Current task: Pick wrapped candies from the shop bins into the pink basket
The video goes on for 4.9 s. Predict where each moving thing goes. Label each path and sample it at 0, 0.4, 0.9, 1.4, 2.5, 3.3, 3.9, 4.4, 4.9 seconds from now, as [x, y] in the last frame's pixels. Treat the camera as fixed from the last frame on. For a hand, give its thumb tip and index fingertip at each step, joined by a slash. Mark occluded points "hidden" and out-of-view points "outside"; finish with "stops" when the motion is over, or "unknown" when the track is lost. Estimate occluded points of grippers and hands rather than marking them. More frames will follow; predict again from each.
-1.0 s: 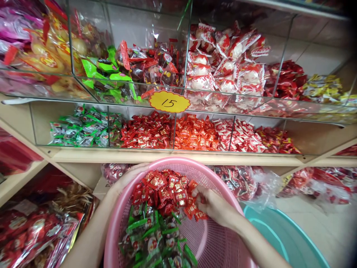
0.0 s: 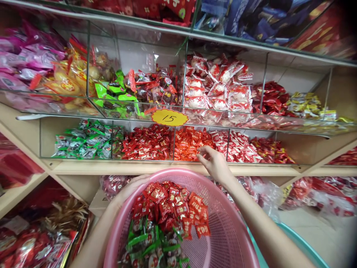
orange wrapped candy: hidden hidden [183, 180] [187, 200] hidden hidden hidden hidden hidden
orange wrapped candy: hidden hidden hidden hidden [187, 145] [192, 162] [193, 209] [191, 212] hidden
right hand: [198, 156]/[196, 153] [183, 147]/[181, 146] [187, 172]/[185, 177] [195, 214]/[192, 215] [184, 147]/[184, 141] [194, 168]/[189, 159] [205, 220]/[188, 208] [202, 219]/[187, 209] [195, 157]/[191, 152]

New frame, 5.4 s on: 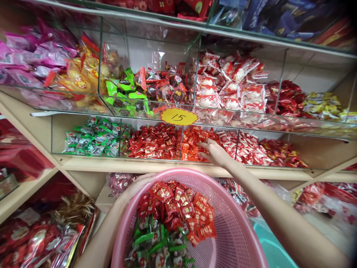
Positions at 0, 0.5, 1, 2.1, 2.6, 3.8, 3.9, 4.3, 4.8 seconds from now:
orange wrapped candy: hidden [203, 147] [205, 154] [200, 183] hidden hidden hidden hidden hidden
orange wrapped candy: hidden hidden hidden hidden hidden [202, 183] [202, 190] [201, 196] [200, 198]
right hand: [200, 153]/[196, 145] [200, 154]/[197, 146] [201, 157]/[201, 152] [198, 180]/[199, 179] [198, 153]/[193, 149] [205, 188]/[198, 179] [205, 193]/[199, 186] [204, 195]/[201, 190] [193, 154]/[195, 154]

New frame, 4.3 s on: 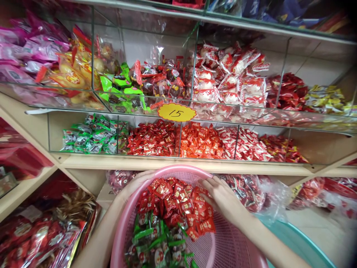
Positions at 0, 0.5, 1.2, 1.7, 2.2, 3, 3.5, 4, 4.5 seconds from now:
orange wrapped candy: hidden hidden [199, 151] [213, 150] [197, 185] [192, 199] hidden hidden hidden
orange wrapped candy: hidden hidden hidden hidden hidden hidden hidden [186, 150] [197, 150]
right hand: [203, 191]/[200, 186] [192, 150]/[194, 151] [196, 151]/[195, 154] [205, 148]/[204, 152] [203, 184]/[203, 185] [184, 202]/[195, 201] [190, 149]/[193, 150] [181, 154]/[187, 154] [197, 157]/[201, 158]

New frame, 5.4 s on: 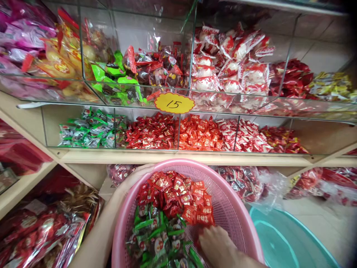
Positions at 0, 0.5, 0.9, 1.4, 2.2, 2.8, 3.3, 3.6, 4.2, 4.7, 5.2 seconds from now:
orange wrapped candy: [198, 237] [198, 212] [200, 215] [200, 215] [200, 215] hidden hidden hidden hidden hidden hidden
orange wrapped candy: hidden hidden hidden hidden [192, 134] [199, 200] hidden hidden hidden hidden hidden
orange wrapped candy: hidden hidden hidden hidden hidden hidden hidden hidden hidden [196, 140] [204, 196]
right hand: [205, 241]/[202, 249] [201, 214]/[202, 210] [200, 191]/[201, 188] [189, 139]/[184, 133] [190, 136]/[190, 133] [204, 205]/[202, 207] [197, 159]/[195, 160] [184, 142]/[191, 139] [182, 146]/[191, 139] [194, 146]/[196, 140] [211, 201]/[202, 195]

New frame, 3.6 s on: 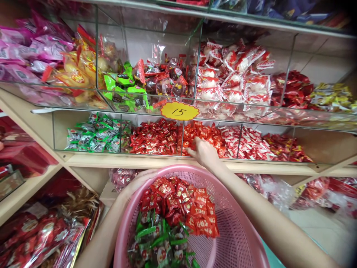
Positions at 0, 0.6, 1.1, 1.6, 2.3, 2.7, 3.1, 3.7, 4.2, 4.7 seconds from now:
orange wrapped candy: hidden hidden [200, 147] [207, 204] hidden hidden hidden hidden hidden hidden
orange wrapped candy: hidden hidden hidden hidden hidden hidden hidden [195, 147] [203, 151] [201, 186]
right hand: [187, 148]/[194, 145] [186, 152]/[194, 145] [197, 152]/[199, 146] [215, 209]/[206, 203] [198, 149]/[196, 146] [192, 144]/[193, 139] [194, 143]/[194, 140] [192, 149]/[194, 146] [201, 155]/[200, 150] [204, 188]/[198, 180]

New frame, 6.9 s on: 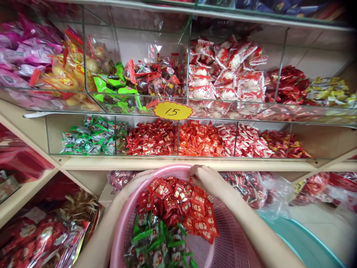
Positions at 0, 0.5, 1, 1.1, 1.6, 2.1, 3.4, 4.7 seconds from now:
pink plastic basket: [187, 240] [187, 240] [184, 231] [185, 230] [182, 225] [185, 223] [184, 236] [183, 231]
orange wrapped candy: hidden hidden hidden hidden hidden hidden [214, 173] [209, 207]
left hand: [155, 175]/[159, 171] [154, 176]/[157, 174] [167, 164]/[159, 170] [169, 163]/[162, 167] [182, 170]/[191, 168] [180, 168]/[189, 165] stops

